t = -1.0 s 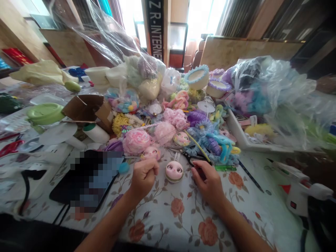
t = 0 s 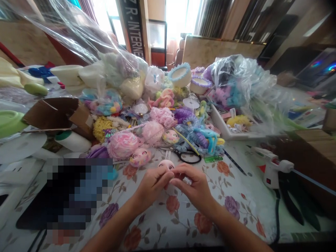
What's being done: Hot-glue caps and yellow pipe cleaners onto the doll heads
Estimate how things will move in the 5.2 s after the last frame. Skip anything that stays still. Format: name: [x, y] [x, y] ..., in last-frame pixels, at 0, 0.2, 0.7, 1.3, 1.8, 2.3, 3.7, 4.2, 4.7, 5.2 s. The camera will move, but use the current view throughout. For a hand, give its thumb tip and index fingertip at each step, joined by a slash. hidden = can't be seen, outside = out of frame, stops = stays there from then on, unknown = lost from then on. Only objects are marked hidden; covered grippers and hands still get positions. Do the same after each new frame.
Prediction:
doll head with green band and white ears: [166, 167] [166, 167] [166, 167] [166, 167] [171, 168] [176, 165] stops
small fluffy pink yarn bundle: [162, 116] [162, 116] [162, 116] [162, 116] [162, 116] [162, 116] [157, 112] [148, 106] [154, 118] [153, 118]
left hand: [171, 170]/[165, 186] [173, 172]/[168, 185] [173, 173]/[173, 177] [147, 173]/[149, 176] [171, 174]/[174, 163] [162, 139]/[174, 127] [167, 122]/[173, 119] [154, 114]/[160, 112] [159, 122]/[161, 120] [162, 135]/[163, 139]
right hand: [172, 179]/[170, 174] [175, 176]/[171, 178] [179, 174]/[172, 175] [198, 165]/[198, 167] [196, 175]/[191, 168] [197, 175]/[190, 169] [196, 177]/[189, 171] [197, 177]/[189, 171] [196, 176]/[189, 171] [192, 177]/[189, 164]

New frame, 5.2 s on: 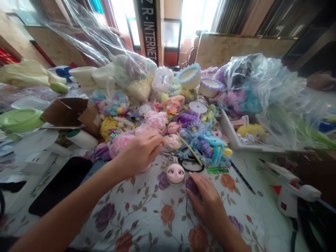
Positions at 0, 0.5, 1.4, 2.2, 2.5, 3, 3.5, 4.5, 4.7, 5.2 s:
doll head with green band and white ears: [175, 173] [171, 176] [188, 174] [181, 180] [186, 185] [186, 184] [187, 186] [165, 182] [158, 167] [157, 166]
doll head with multicolored trim and white stick: [142, 159] [144, 159] [157, 174] [158, 175] [158, 175] [157, 176] [157, 177] [133, 158] [134, 162] [156, 168]
left hand: [160, 142]/[162, 146] [150, 173]/[147, 176] [156, 180]/[160, 170] [157, 180]/[153, 168] [158, 181]/[152, 173] [157, 182]/[147, 178] [156, 181]/[145, 182] [123, 156]/[131, 149] [137, 168]/[134, 153] [150, 174]/[155, 167]
right hand: [190, 188]/[188, 174] [168, 185]/[170, 165] [180, 183]/[190, 162] [177, 185]/[186, 168] [183, 190]/[193, 187] [181, 189]/[193, 185] [185, 190]/[193, 188] [165, 189]/[165, 173] [157, 176]/[156, 161] [166, 171]/[164, 158]

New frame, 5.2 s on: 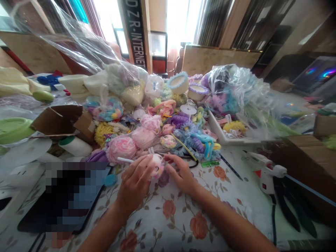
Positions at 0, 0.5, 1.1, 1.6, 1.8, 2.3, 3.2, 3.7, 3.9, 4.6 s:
doll head with green band and white ears: [157, 163] [156, 161] [163, 171] [144, 156] stops
doll head with multicolored trim and white stick: [155, 167] [201, 148] [215, 150] [201, 154] [202, 153] [196, 156] [197, 152] [188, 128] [188, 130] [184, 141]
plain pink doll face shell: hidden hidden [143, 152] hidden hidden hidden hidden [137, 151] [156, 168] [156, 169]
black-handled scissors: [186, 160] [186, 160] [186, 160] [186, 160] [186, 160] [186, 160] [186, 160] [186, 160] [186, 160] [180, 158]
left hand: [150, 172]/[156, 162] [142, 162]/[147, 159] [164, 176]/[166, 162] [144, 155]/[146, 150] [144, 154]/[149, 147] [144, 156]/[153, 151] [145, 151]/[154, 147] [135, 142]/[136, 143] [161, 161]/[158, 162] [161, 162]/[159, 161]
right hand: [165, 167]/[162, 156] [202, 152]/[204, 143] [219, 149]/[215, 147] [206, 154]/[202, 150] [206, 154]/[203, 151] [200, 156]/[195, 152] [201, 152]/[197, 149] [184, 128]/[189, 130] [188, 132]/[193, 130] [190, 159]/[189, 158]

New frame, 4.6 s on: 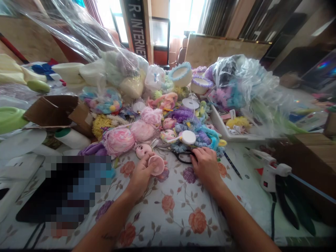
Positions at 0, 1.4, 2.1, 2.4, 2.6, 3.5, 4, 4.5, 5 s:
plain pink doll face shell: [156, 165] [163, 176] [163, 174] [157, 181] [177, 167] [177, 160] [175, 141] [161, 156] [157, 158]
black-handled scissors: [181, 154] [180, 139] [174, 141] [182, 139] [193, 135] [223, 147] [213, 157] [194, 180] [188, 178]
fluffy light blue yarn strand: [180, 147] hidden hidden hidden hidden [171, 134] [179, 128] [169, 131] [169, 131]
left hand: [161, 158]/[158, 156] [163, 170]/[165, 169] [165, 172]/[167, 158] [168, 167]/[171, 162] [185, 156]/[189, 143] [181, 148]/[186, 143] [180, 130]/[180, 125] [163, 153]/[161, 147] [162, 157]/[161, 154]
right hand: [191, 155]/[189, 154] [183, 141]/[181, 145] [184, 147]/[176, 149] [192, 148]/[183, 148] [197, 141]/[191, 140] [217, 153]/[211, 158] [215, 154]/[203, 165] [186, 189]/[198, 192] [185, 182]/[195, 187]

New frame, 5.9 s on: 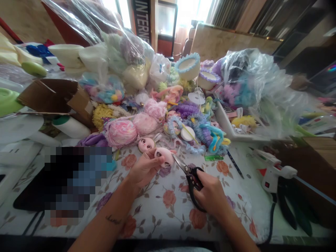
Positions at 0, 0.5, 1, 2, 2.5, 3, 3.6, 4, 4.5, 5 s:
plain pink doll face shell: [164, 157] [165, 159] [166, 160] [167, 157] [168, 161] [168, 163] [168, 160] [167, 158] [167, 156] [168, 160]
left hand: [167, 157]/[170, 153] [168, 161]/[172, 158] [169, 160]/[172, 158] [173, 157]/[170, 154] [177, 164]/[174, 159] [177, 167]/[174, 163] [176, 166]/[173, 161] [174, 161]/[174, 161] [170, 157]/[173, 151] [171, 163]/[176, 156]
right hand: [191, 181]/[199, 187] [189, 179]/[198, 186] [190, 178]/[198, 187] [195, 177]/[201, 184] [194, 178]/[202, 185] [193, 179]/[202, 188] [198, 176]/[203, 184] [197, 176]/[202, 183] [197, 176]/[203, 185] [194, 178]/[203, 186]

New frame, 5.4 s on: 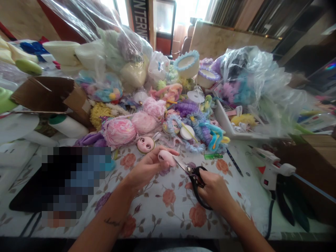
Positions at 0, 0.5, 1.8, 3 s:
black-handled scissors: [193, 176] [193, 176] [201, 173] [198, 175]
right hand: [194, 177]/[202, 185] [193, 178]/[201, 186] [203, 179]/[210, 181] [200, 179]/[211, 186]

